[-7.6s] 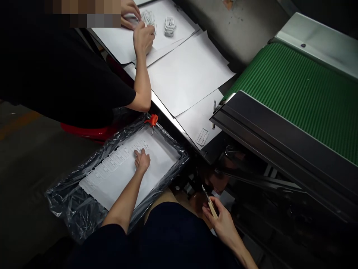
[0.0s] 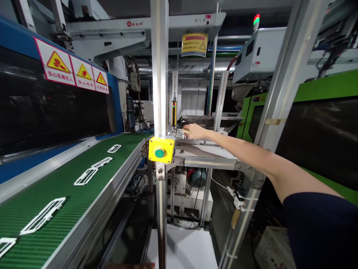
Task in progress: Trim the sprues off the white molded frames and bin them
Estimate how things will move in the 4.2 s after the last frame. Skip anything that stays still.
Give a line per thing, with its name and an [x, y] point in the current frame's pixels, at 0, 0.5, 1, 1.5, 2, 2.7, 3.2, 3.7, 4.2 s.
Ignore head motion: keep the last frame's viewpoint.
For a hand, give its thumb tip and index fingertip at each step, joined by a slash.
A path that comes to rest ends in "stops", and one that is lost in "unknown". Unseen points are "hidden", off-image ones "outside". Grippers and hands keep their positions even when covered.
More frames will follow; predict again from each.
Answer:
wooden-handled cutting pliers: hidden hidden [187, 223] outside outside outside outside outside outside

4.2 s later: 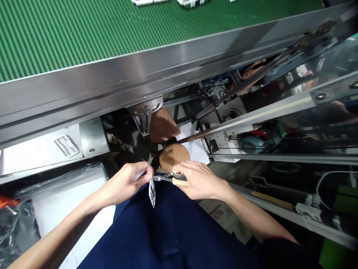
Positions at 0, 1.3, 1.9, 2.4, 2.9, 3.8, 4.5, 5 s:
wooden-handled cutting pliers: [169, 178] [171, 171] [170, 160] [171, 162] [171, 167] [169, 155] [172, 149] [173, 151]
stack of white molded frames: [139, 175] [140, 174] [134, 183] [136, 182] [137, 186] [135, 174] [134, 171] [137, 170]
white molded frame: [152, 192] [150, 191] [158, 175] [142, 176] [143, 182] [140, 168] [153, 161] [153, 161]
left hand: [153, 174]/[148, 181] [152, 173]/[148, 178] [149, 165]/[155, 160] [140, 160]/[153, 163] [143, 165]/[155, 165] [138, 152]/[147, 150] [147, 148]/[145, 150] [144, 144]/[147, 150]
right hand: [177, 182]/[176, 176] [176, 175]/[181, 173] [160, 172]/[165, 169] [168, 169]/[168, 161] [173, 170]/[172, 163] [162, 164]/[166, 166] [165, 156]/[167, 160] [162, 165]/[166, 159]

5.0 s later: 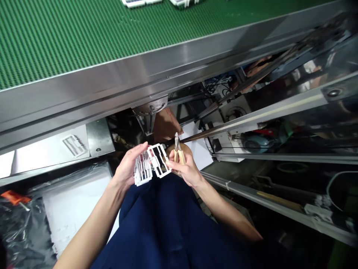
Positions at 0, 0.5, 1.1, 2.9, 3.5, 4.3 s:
wooden-handled cutting pliers: [178, 150] [176, 153] [174, 154] hidden [204, 119] [200, 133]
stack of white molded frames: [143, 169] [144, 167] [148, 166] hidden [144, 151] [138, 154]
white molded frame: [159, 161] [156, 160] [151, 164] hidden hidden hidden
white molded frame: [142, 2] [142, 2] [142, 2] [130, 39] [175, 139] [173, 148]
left hand: [149, 144]/[152, 149] [134, 139]/[152, 144] [137, 139]/[155, 143] unknown
right hand: [167, 164]/[171, 158] [164, 165]/[168, 160] [164, 165]/[167, 161] outside [191, 131]/[192, 132] [188, 148]/[194, 141]

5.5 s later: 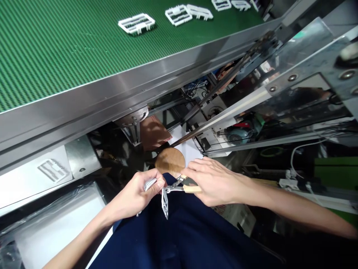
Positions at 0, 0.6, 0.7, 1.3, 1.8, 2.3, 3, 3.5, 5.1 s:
wooden-handled cutting pliers: [183, 186] [184, 172] [180, 165] [186, 163] [184, 161] [187, 157] [191, 154] [189, 160] outside
stack of white molded frames: [147, 191] [144, 196] [144, 193] [152, 183] [153, 181] [153, 176] [154, 167] [158, 164] hidden
white molded frame: [165, 203] [161, 199] [160, 197] [167, 178] [164, 177] [158, 169] [163, 162] [164, 161] hidden
left hand: [165, 182]/[164, 190] [164, 176]/[162, 183] [164, 174]/[162, 181] [160, 159]/[173, 159] [152, 163]/[170, 162] [157, 146]/[172, 159] [168, 163]/[173, 154] [173, 170]/[173, 149] [157, 149]/[164, 137]
right hand: [192, 188]/[187, 180] [187, 176]/[193, 176] [180, 176]/[186, 175] [173, 172]/[180, 170] [169, 171]/[175, 168] [191, 160]/[191, 153] [196, 159]/[196, 159] [193, 165]/[191, 156] [352, 84]/outside

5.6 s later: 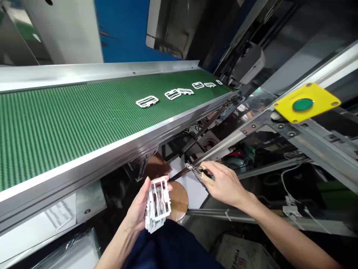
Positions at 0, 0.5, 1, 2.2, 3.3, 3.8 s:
wooden-handled cutting pliers: [200, 173] [193, 175] [189, 175] [184, 181] [173, 185] [171, 191]
stack of white molded frames: [156, 208] [157, 208] [159, 209] [160, 207] [166, 228] [164, 229]
white molded frame: [160, 198] [161, 197] [162, 199] [164, 196] [172, 218] [170, 221]
left hand: [152, 179]/[167, 178] [153, 177]/[168, 177] [153, 178]/[170, 179] [155, 178]/[170, 177] [174, 192]/[186, 201] [174, 195]/[183, 208]
right hand: [204, 175]/[201, 169] [196, 180]/[193, 174] [192, 178]/[189, 173] [183, 188]/[181, 182] [183, 196]/[177, 190] [182, 198]/[177, 193]

